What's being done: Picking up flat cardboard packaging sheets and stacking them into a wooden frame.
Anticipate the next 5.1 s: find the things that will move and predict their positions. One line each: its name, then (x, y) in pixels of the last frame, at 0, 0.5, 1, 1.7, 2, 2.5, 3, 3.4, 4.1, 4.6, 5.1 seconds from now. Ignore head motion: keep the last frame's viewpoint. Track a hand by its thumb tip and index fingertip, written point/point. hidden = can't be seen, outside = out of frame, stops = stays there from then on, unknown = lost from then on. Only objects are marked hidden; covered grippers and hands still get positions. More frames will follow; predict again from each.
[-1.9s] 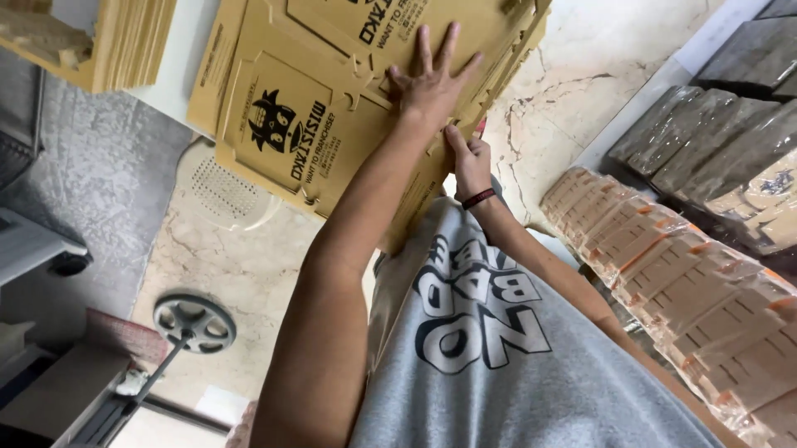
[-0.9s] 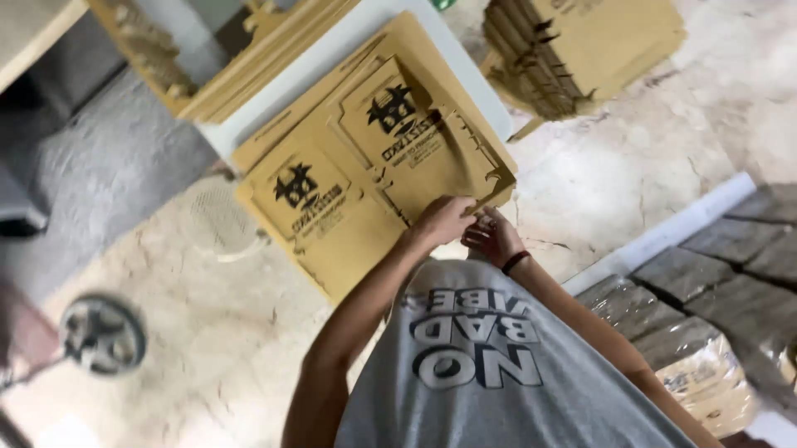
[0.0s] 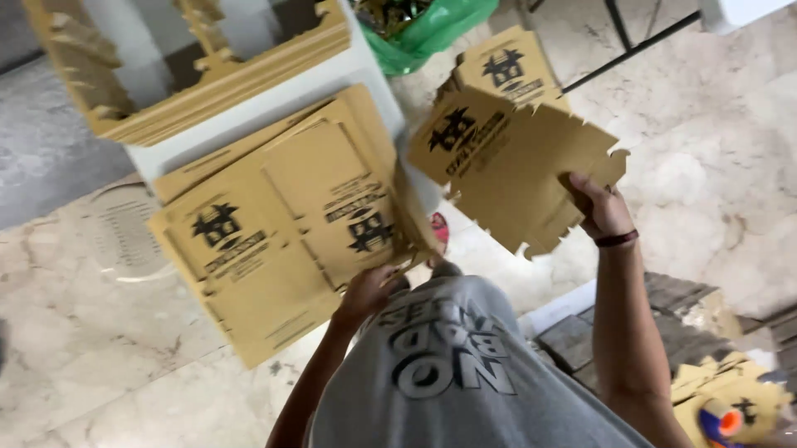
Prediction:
die-cut printed cardboard box blank: (517, 168) (646, 38) (530, 110) (483, 176) stops
bunch of large printed cardboard sheets: (293, 230) (302, 222) (302, 227) (302, 228) (294, 230) (299, 234) (303, 241) (289, 244) (291, 252) (303, 251) (297, 256)
left hand: (401, 282)/(397, 274) (415, 264)/(411, 273) (412, 274)/(410, 274) (252, 351)/(240, 363) (238, 366)/(218, 357) (246, 359)/(229, 348) (247, 350)/(211, 341) (314, 295)/(262, 264) (304, 296)/(322, 272) (331, 307)/(334, 295) (321, 306)/(335, 290)
right hand: (569, 178)/(574, 168) (692, 94)/(671, 79) (567, 153)/(562, 161) (422, 245)/(439, 224) (424, 243)/(439, 243) (363, 297)/(357, 301) (331, 305)/(333, 304) (324, 317)/(317, 317) (325, 311)/(330, 315) (330, 311)/(347, 309) (327, 313)/(343, 308)

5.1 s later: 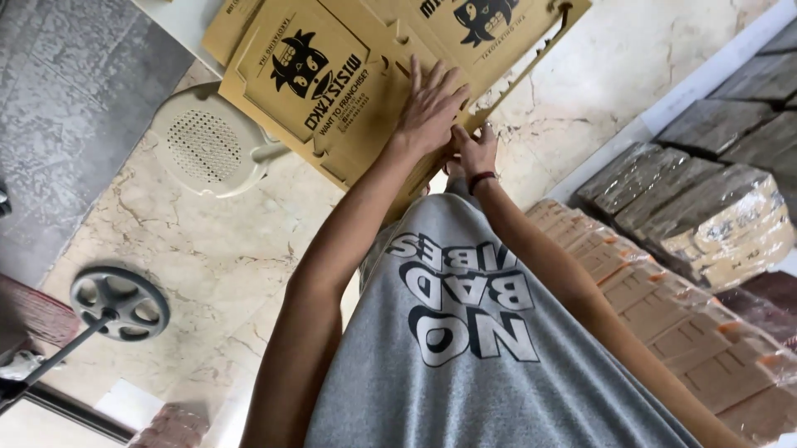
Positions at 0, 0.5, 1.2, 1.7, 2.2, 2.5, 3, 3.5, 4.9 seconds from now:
bunch of large printed cardboard sheets: (398, 65) (393, 66) (386, 72) (386, 65) (380, 62) (383, 67) (382, 63) (386, 92) (377, 98)
left hand: (446, 121)/(459, 93) (438, 143)/(409, 93) (434, 178)/(420, 141) (403, 152)/(412, 100) (403, 137)/(410, 97) (398, 145)/(410, 100) (400, 154)/(402, 111) (396, 151)/(433, 137) (376, 185)/(415, 173)
right hand: (457, 125)/(469, 118) (484, 112)/(492, 118) (416, 140)/(450, 128) (425, 132)/(450, 120) (436, 144)/(456, 130) (437, 142)/(457, 125) (445, 83)/(459, 94) (421, 164)/(421, 182) (385, 199)/(393, 221)

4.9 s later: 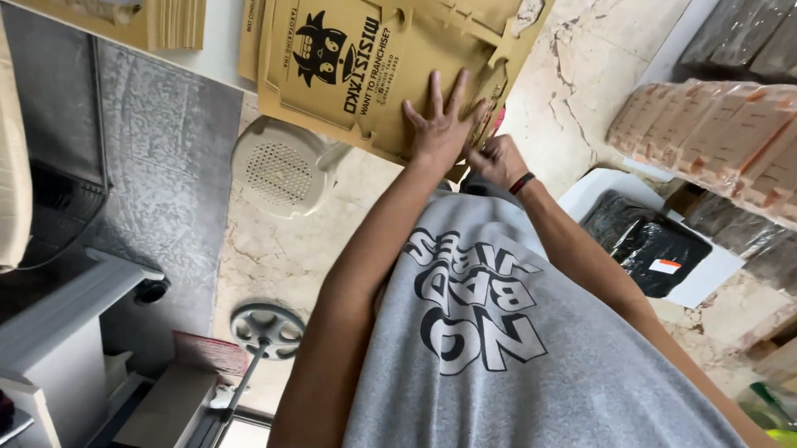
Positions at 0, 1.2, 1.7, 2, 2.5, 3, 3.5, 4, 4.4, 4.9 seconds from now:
bunch of large printed cardboard sheets: (417, 44) (409, 46) (403, 25) (387, 39) (390, 45) outside outside outside outside outside
left hand: (449, 138)/(486, 107) (453, 145)/(490, 95) (462, 154)/(492, 95) (464, 148)/(490, 97) (451, 138)/(495, 91) (523, 134)/(499, 123) (518, 150)/(501, 133) (522, 103)/(483, 76) outside outside
right hand: (463, 149)/(480, 169) (472, 157)/(461, 176) (479, 148)/(464, 168) (466, 152)/(465, 169) (473, 153)/(467, 167) (465, 166)/(459, 188) (574, 94)/(571, 98) outside outside outside

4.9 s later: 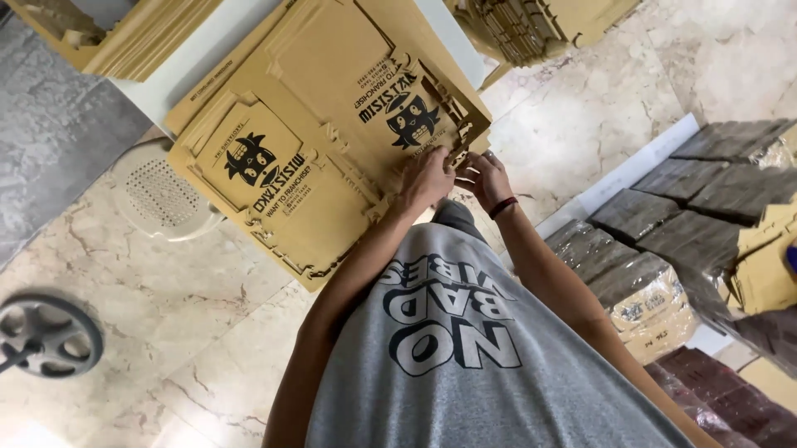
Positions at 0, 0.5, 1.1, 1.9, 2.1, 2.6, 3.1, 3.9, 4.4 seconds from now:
bunch of large printed cardboard sheets: (326, 137) (342, 140) (352, 134) (331, 147) (329, 151) (332, 149) (331, 143) (327, 153) (324, 154)
left hand: (451, 170)/(448, 161) (452, 172)/(448, 159) (430, 168)/(435, 164) (443, 163)/(438, 160) (442, 173)/(433, 167) (452, 177)/(445, 167) (321, 228)/(290, 222) (262, 241)/(229, 206) (247, 239)/(247, 213)
right hand: (469, 153)/(469, 150) (479, 153)/(470, 154) (484, 140)/(479, 139) (460, 148)/(465, 151) (469, 136)/(471, 145) (478, 126)/(490, 122) (462, 134)/(486, 117) (412, 103)/(388, 64) (419, 78)/(395, 60)

